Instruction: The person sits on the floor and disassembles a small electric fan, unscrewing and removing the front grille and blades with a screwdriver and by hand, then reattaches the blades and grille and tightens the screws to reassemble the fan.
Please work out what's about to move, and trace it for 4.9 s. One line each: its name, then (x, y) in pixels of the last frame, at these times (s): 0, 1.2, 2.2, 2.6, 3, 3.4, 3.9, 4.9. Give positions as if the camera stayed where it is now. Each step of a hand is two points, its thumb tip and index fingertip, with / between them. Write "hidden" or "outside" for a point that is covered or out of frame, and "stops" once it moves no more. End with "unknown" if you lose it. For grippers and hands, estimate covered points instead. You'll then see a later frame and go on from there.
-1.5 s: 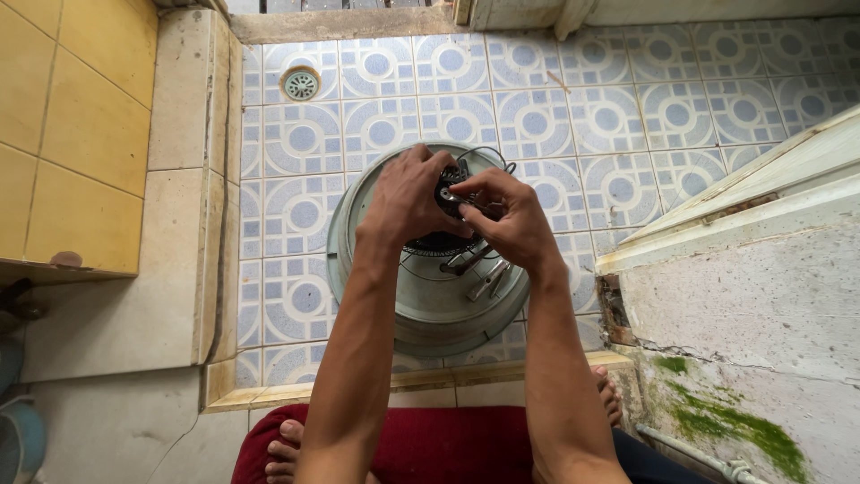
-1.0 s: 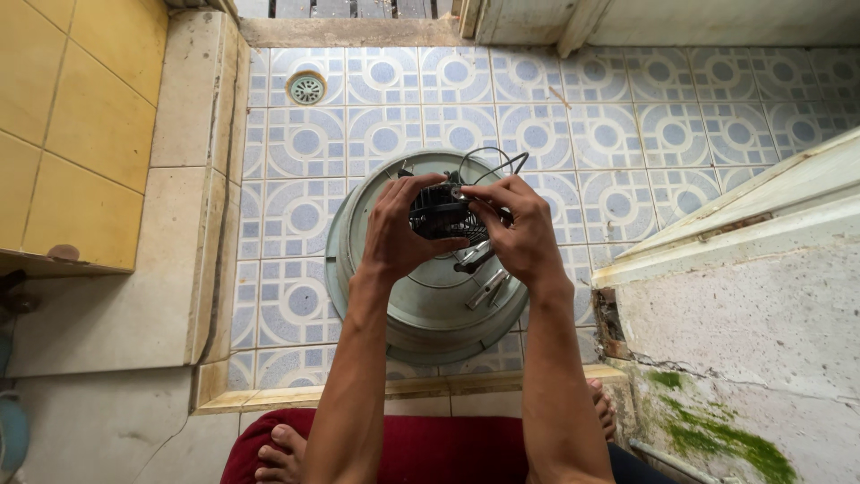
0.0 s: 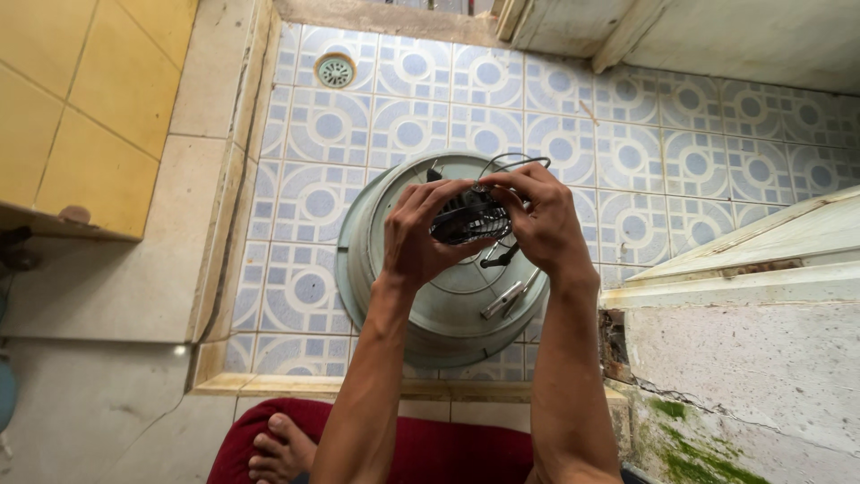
small black electric fan: (466, 218) (458, 175) (431, 150) (481, 178) (491, 200) (497, 205) (504, 209) (490, 194)
small silver screw: (477, 186) hidden hidden hidden (517, 154) (515, 169) (519, 182) (527, 179)
left hand: (490, 237)/(468, 180) (471, 194)/(448, 145) (448, 174)/(421, 120) (495, 202)/(478, 154) (506, 221)/(493, 172) (516, 227)/(501, 175) (520, 236)/(507, 180) (511, 229)/(511, 166)
right hand: (497, 192)/(482, 180) (555, 202)/(558, 200) (475, 180)/(480, 177) (548, 167)/(551, 167) (528, 164)/(532, 147) (520, 182)/(520, 166) (525, 192)/(523, 179) (531, 184)/(535, 171)

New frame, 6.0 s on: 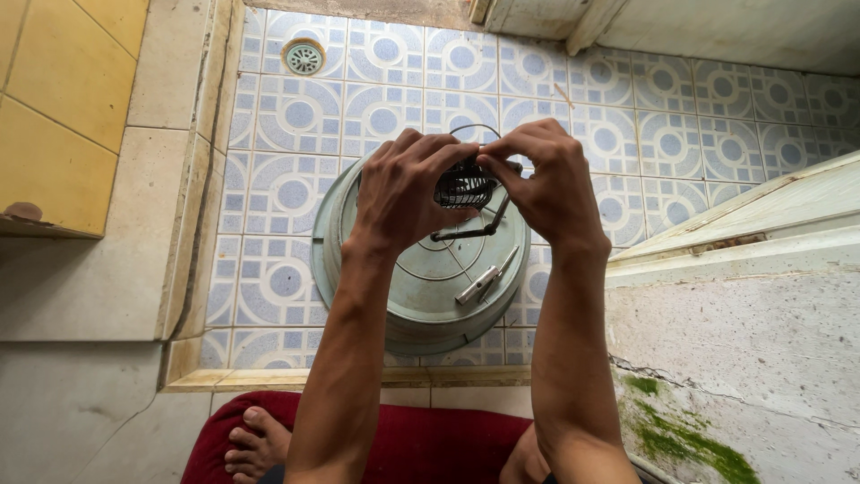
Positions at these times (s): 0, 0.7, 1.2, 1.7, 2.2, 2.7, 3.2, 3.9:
black-handled screwdriver: hidden hidden hidden hidden hidden (543, 126) (520, 117) (503, 121)
left hand: (472, 212)/(475, 149) (464, 211)/(470, 148) (463, 205)/(464, 141) (461, 205)/(457, 141) (459, 209)/(455, 147) (461, 211)/(457, 149) stops
right hand: (482, 160)/(486, 149) (541, 167)/(548, 162) (488, 281)/(483, 253) (473, 202)/(482, 183) (470, 207)/(473, 195) (529, 137)/(540, 116) (496, 137)/(508, 114) (485, 143)/(496, 108)

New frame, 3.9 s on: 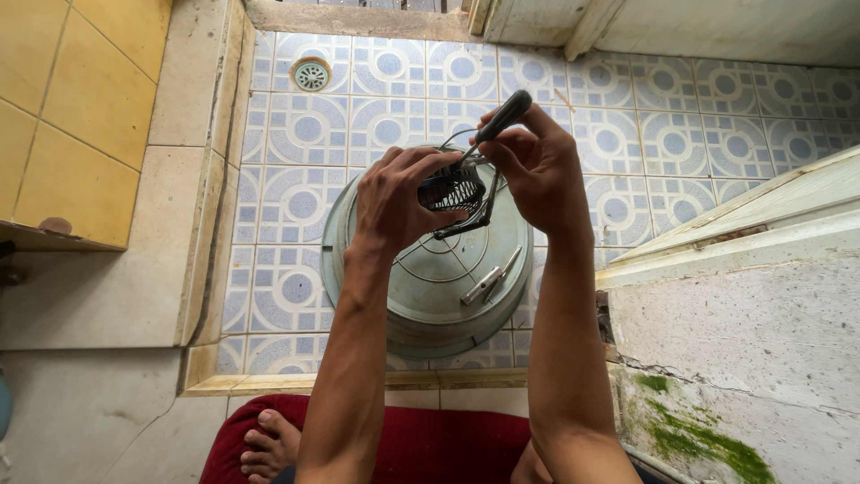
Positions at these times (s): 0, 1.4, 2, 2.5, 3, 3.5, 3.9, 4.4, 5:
black-handled screwdriver: (494, 125) (495, 126) (500, 140) (498, 136) (503, 134) (501, 130) (507, 118) (512, 118) (487, 133)
left hand: (462, 218)/(459, 156) (462, 218)/(458, 158) (463, 219)/(457, 156) (463, 218)/(457, 157) (464, 219)/(459, 154) (465, 218)/(459, 147) (469, 210)/(459, 145) (474, 203)/(460, 142) (471, 210)/(450, 158)
right hand: (479, 146)/(488, 113) (505, 112)/(517, 71) (505, 122)/(527, 80) (508, 113)/(516, 79) (531, 112)/(535, 88) (514, 114)/(532, 90) (519, 109)/(536, 74) (532, 113)/(554, 70) (499, 121)/(506, 80)

